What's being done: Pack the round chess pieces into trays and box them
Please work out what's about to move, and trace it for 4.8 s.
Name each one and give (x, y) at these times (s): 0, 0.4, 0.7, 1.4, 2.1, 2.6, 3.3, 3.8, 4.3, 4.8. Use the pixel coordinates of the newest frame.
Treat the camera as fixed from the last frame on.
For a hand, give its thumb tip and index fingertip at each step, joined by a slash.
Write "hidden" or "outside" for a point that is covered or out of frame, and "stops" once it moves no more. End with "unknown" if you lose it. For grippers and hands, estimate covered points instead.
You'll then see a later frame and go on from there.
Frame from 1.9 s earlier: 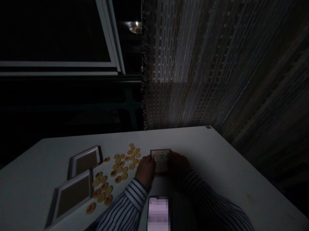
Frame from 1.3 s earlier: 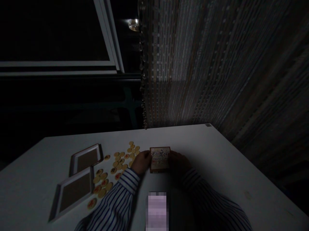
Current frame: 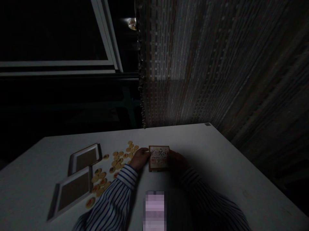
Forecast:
closed printed chess box: (159, 158) (160, 158) (160, 158) (161, 158) (162, 157) (162, 159) (161, 157) (162, 156) (162, 155) (166, 152)
left hand: (152, 153)/(149, 150) (154, 154)/(151, 150) (155, 154)/(152, 149) (154, 154)/(152, 148) (154, 152)/(157, 152) (154, 149)/(157, 152) (152, 147)/(155, 150) (155, 150)/(158, 152) (155, 156)/(157, 154) (158, 153)/(160, 152)
right hand: (169, 157)/(166, 155) (169, 157)/(166, 153) (169, 157)/(166, 154) (170, 153)/(170, 148) (172, 152)/(167, 155) unknown

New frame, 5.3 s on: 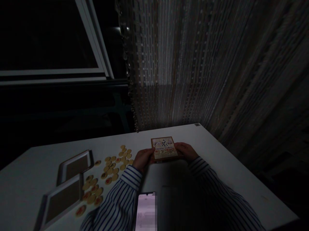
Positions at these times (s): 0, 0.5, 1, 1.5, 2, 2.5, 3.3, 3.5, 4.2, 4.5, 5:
closed printed chess box: (164, 149) (173, 146) (181, 143) (184, 141) (184, 141) (184, 140) (185, 140) (184, 140) (183, 139) stops
left hand: (156, 148)/(159, 151) (167, 145)/(167, 149) (175, 142)/(175, 147) (178, 142)/(178, 145) (179, 141)/(176, 142) (179, 139)/(176, 142) (179, 140)/(178, 135) (179, 140)/(178, 135) (182, 147)/(178, 136) stops
right hand: (175, 146)/(174, 146) (183, 144)/(183, 143) (190, 141)/(188, 142) (193, 140)/(192, 140) (193, 139)/(192, 139) (192, 139)/(191, 139) (194, 137)/(192, 137) (192, 139)/(190, 134) (190, 141)/(189, 135) (190, 140)/(188, 135) (184, 138)/(180, 133)

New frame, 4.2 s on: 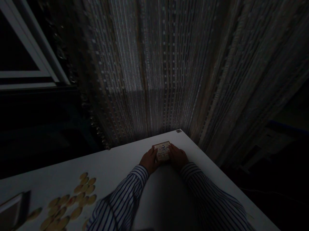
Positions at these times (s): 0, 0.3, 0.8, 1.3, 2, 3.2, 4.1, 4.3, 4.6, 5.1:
left hand: (161, 162)/(156, 149) (161, 162)/(156, 149) (161, 162)/(157, 148) (161, 163)/(157, 148) (161, 162)/(157, 147) (163, 164)/(162, 154) stops
right hand: (170, 153)/(169, 146) (169, 152)/(168, 146) (163, 150)/(159, 144) (164, 149)/(162, 143) (169, 158)/(167, 149) (174, 160)/(169, 151) (174, 159)/(169, 151) (174, 159)/(169, 152) (174, 159)/(169, 152) (175, 161)/(172, 151)

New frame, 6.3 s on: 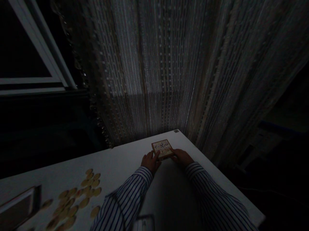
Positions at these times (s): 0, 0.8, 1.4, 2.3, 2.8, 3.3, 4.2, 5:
left hand: (159, 163)/(159, 152) (152, 165)/(150, 158) (141, 174)/(142, 168) (126, 188)/(126, 178) (111, 197)/(113, 189) (96, 205)/(101, 196) outside/(65, 228) outside
right hand: (173, 158)/(170, 149) (172, 157)/(170, 149) (164, 167)/(161, 159) (148, 178)/(145, 168) (136, 187)/(133, 176) (120, 191)/(118, 181) (114, 198)/(112, 187) (102, 210)/(102, 197)

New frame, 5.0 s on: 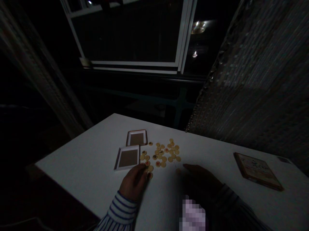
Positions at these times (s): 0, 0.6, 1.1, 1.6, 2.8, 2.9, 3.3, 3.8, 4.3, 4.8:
white square box tray with brown bottom: (128, 158) (128, 158) (128, 158) (128, 158) (127, 155) (127, 154) (127, 153) (131, 152) (140, 152) (151, 152)
left hand: (146, 173)/(145, 166) (120, 167)/(118, 161) (118, 163)/(116, 159) (116, 164)/(117, 159) (113, 164)/(114, 158) (114, 164)/(114, 158) (114, 164)/(112, 158) (117, 163)/(115, 156) (126, 161)/(124, 154) (137, 161)/(135, 152)
right hand: (187, 176)/(184, 166) (164, 169)/(162, 165) (148, 161)/(149, 164) (140, 156)/(141, 158) (139, 155)/(135, 155) (139, 155)/(135, 154) (139, 154)/(135, 150) (145, 152)/(143, 147) (153, 153)/(151, 146) (164, 155)/(163, 148)

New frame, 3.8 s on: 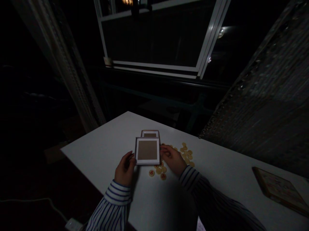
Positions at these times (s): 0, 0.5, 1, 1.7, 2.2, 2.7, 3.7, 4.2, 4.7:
white square box tray with brown bottom: (148, 151) (156, 152) (169, 154) (183, 154) (192, 156) (197, 157) (208, 159) (214, 161) (217, 164)
left hand: (135, 159)/(132, 152) (144, 159)/(141, 152) (156, 160)/(151, 151) (170, 160)/(166, 152) (179, 162)/(175, 154) (183, 163)/(179, 154) (194, 166)/(189, 153) (199, 167)/(195, 156) (201, 169)/(198, 158)
right hand: (162, 153)/(160, 148) (171, 155)/(168, 148) (183, 159)/(181, 151) (200, 162)/(198, 153) (208, 166)/(207, 156) (215, 169)/(213, 158) (227, 173)/(225, 162) (234, 176)/(230, 164) (237, 182)/(234, 168)

